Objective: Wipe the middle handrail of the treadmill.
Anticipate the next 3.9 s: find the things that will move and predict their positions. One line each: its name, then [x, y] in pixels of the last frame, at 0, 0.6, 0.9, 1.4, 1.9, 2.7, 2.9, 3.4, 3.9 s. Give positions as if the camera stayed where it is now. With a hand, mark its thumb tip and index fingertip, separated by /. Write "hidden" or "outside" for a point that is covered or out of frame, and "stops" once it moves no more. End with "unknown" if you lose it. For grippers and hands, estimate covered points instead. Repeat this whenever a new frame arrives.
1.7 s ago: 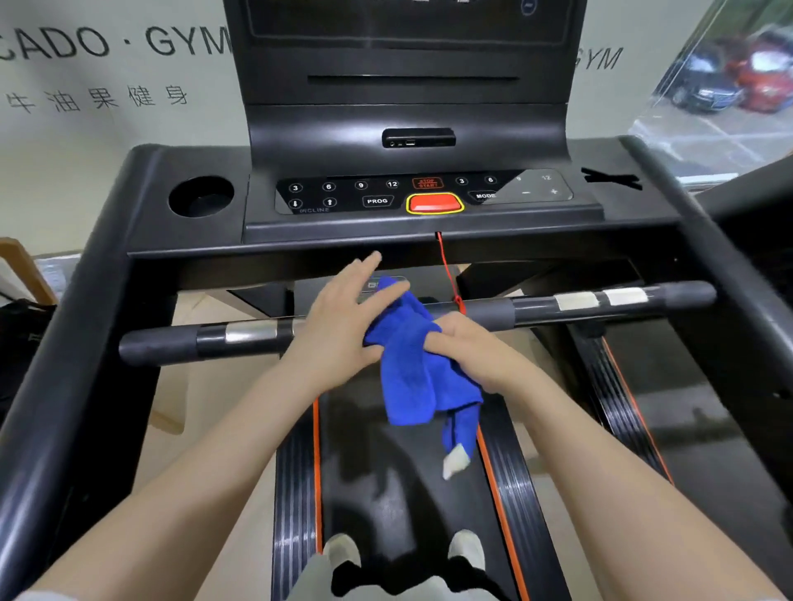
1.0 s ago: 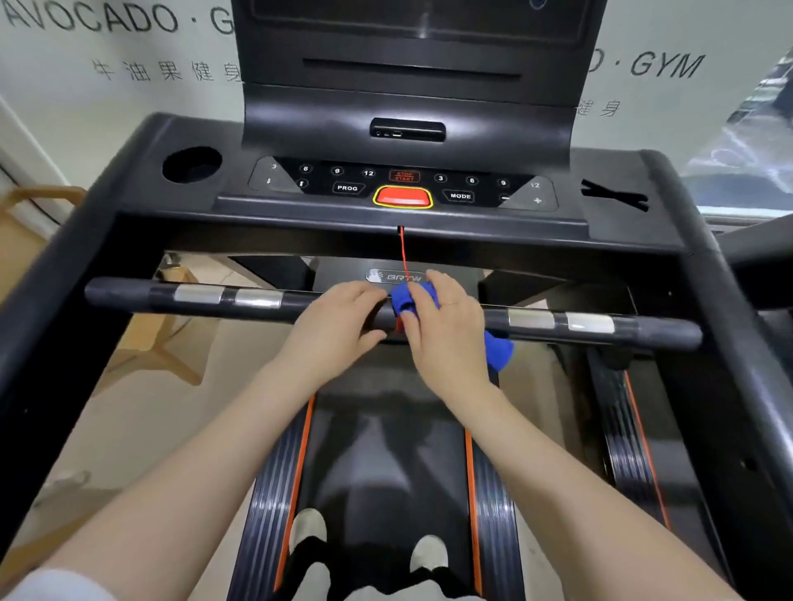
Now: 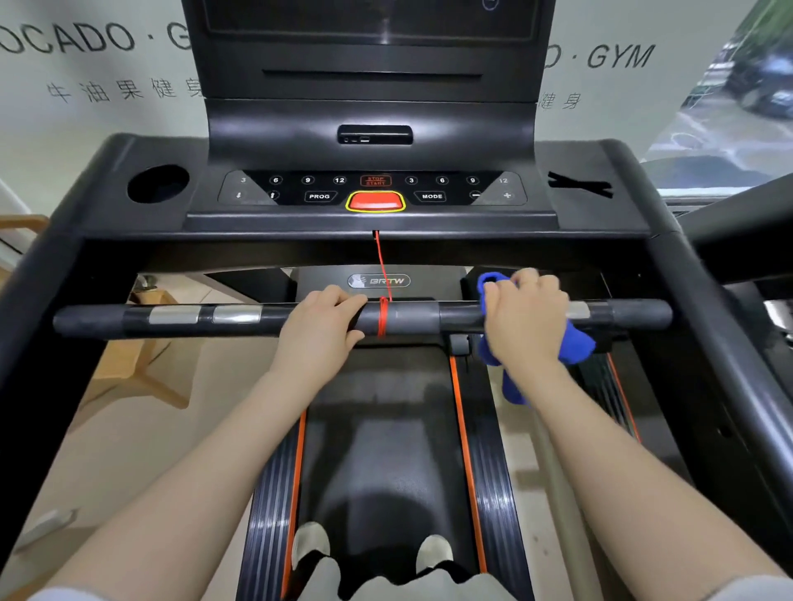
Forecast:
blue towel with white tag: [530, 335] [594, 327] [527, 323] [510, 327] [513, 317] [621, 312] [618, 320] [655, 308] [609, 206]
left hand: [359, 327]/[361, 292] [360, 330]/[356, 290] [372, 334]/[358, 295] [377, 339]/[360, 300] [413, 321]/[402, 275] [504, 321]/[485, 295] [504, 324]/[485, 300] [503, 325]/[486, 302] [531, 251]/[517, 230]
right hand: [502, 292]/[506, 306] [569, 305]/[568, 308] [459, 304]/[454, 308] [490, 291]/[502, 308] [443, 299]/[456, 310] [530, 288]/[550, 301] [553, 286]/[563, 307] [576, 286]/[578, 299] [652, 123]/[644, 127]

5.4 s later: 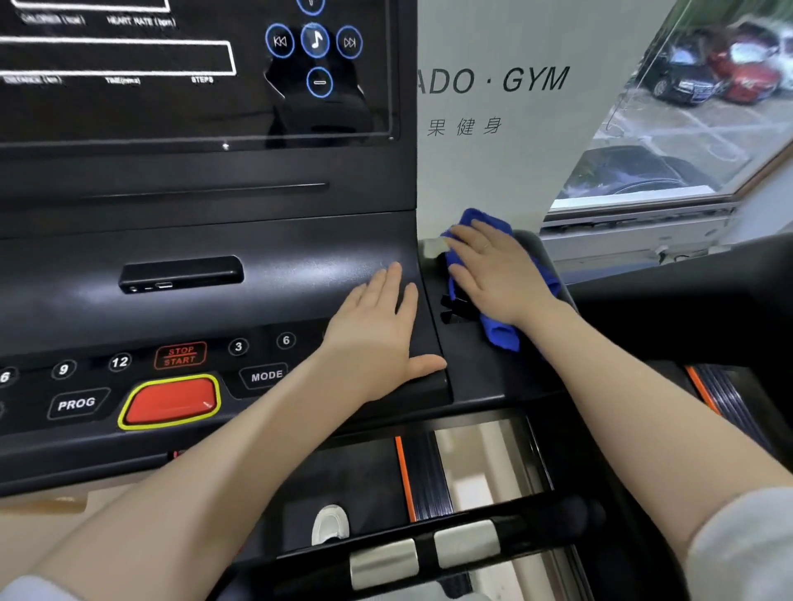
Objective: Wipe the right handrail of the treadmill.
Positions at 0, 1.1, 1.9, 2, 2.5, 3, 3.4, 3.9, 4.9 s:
blue towel with white tag: [498, 279] [544, 332] [535, 296] [542, 325] [544, 278] [581, 401] [576, 391] [596, 435] [610, 463]
left hand: [445, 351]/[415, 270] [455, 355]/[411, 275] [461, 400]/[423, 300] [463, 401]/[423, 301] [471, 399]/[423, 297] [472, 405]/[421, 301] [463, 417]/[458, 343] [524, 555]/[499, 472] [516, 553]/[479, 492]
right hand: [453, 262]/[450, 237] [499, 320]/[504, 328] [488, 299]/[485, 266] [490, 343]/[480, 301] [519, 268]/[516, 234] [575, 341]/[584, 311] [577, 342]/[584, 319] [590, 381]/[590, 345] [591, 546]/[561, 486]

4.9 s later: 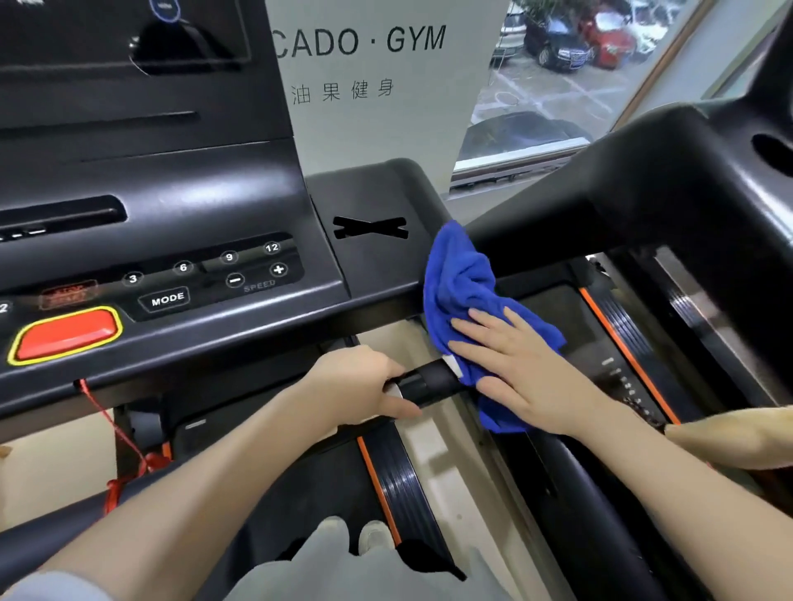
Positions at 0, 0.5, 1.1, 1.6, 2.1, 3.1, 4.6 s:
blue towel with white tag: [477, 316] [478, 330] [498, 326] [515, 369] [527, 419] [521, 435] [634, 559]
left hand: [421, 406]/[392, 378] [424, 407]/[381, 391] [422, 404]/[391, 375] [423, 405]/[386, 371] [422, 405]/[392, 380] [422, 404]/[391, 374] [550, 470]/[509, 384]
right hand: [465, 373]/[450, 351] [499, 296]/[509, 284] [490, 274]/[472, 297] [496, 353]/[515, 303] [499, 475]/[511, 454] [498, 453]/[488, 440] [619, 522]/[641, 531]

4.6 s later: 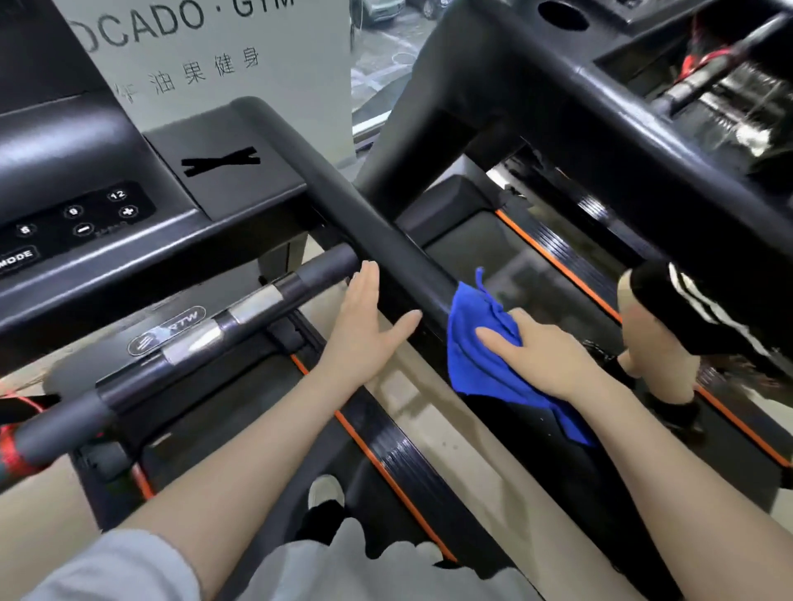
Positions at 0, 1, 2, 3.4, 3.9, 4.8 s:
blue towel with white tag: [498, 359] [552, 433] [422, 300] [431, 314] [535, 400] [641, 515]
left hand: [416, 312]/[371, 257] [401, 289]/[376, 275] [359, 241]/[357, 225] [363, 256]/[358, 223] [450, 308]/[405, 267] [589, 434]/[536, 370]
right hand: [478, 333]/[504, 341] [521, 410]/[547, 354] [384, 324]/[375, 308] [406, 275]/[440, 263] [499, 353]/[497, 354] [619, 535]/[624, 430]

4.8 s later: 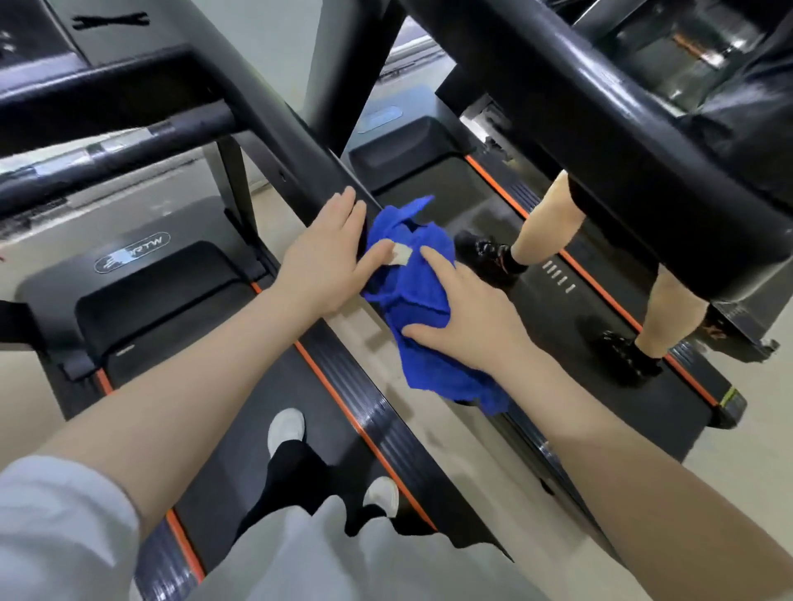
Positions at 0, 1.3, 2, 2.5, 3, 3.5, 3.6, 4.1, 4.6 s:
blue towel with white tag: [428, 310] [339, 227] [332, 215] [440, 342] [281, 344] [295, 229] [310, 251] [405, 368] [506, 348]
left hand: [386, 239]/[357, 194] [232, 183]/[251, 183] [211, 169]/[228, 168] [338, 229]/[345, 199] [287, 186]/[311, 194] [263, 177]/[289, 160] [263, 178]/[289, 157] [326, 258]/[316, 202] [392, 351]/[390, 297]
right hand: [405, 323]/[423, 242] [308, 241]/[306, 233] [298, 239]/[306, 232] [407, 369]/[413, 367] [274, 308]/[295, 321] [301, 236]/[297, 231] [315, 246]/[315, 243] [438, 378]/[428, 359] [496, 363]/[473, 359]

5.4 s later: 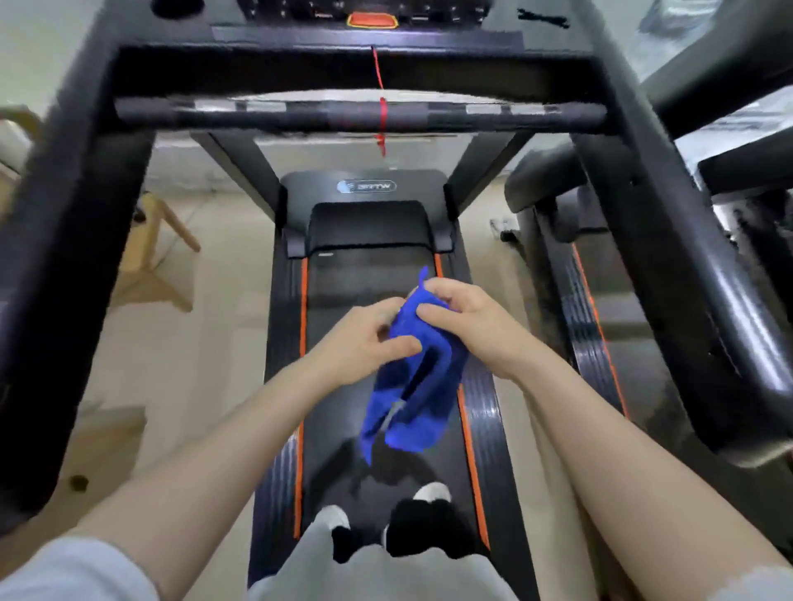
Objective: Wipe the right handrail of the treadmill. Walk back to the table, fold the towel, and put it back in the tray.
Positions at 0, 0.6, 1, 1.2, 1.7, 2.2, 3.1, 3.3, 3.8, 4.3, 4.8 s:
blue towel with white tag: [418, 372] [313, 403] [254, 594] outside outside outside outside outside outside outside outside
left hand: [427, 344]/[423, 329] [264, 479]/[275, 469] [168, 563]/[213, 565] outside outside outside outside outside outside outside outside
right hand: [415, 310]/[407, 318] [309, 336]/[321, 335] [231, 535]/[189, 558] outside outside outside outside outside outside outside outside

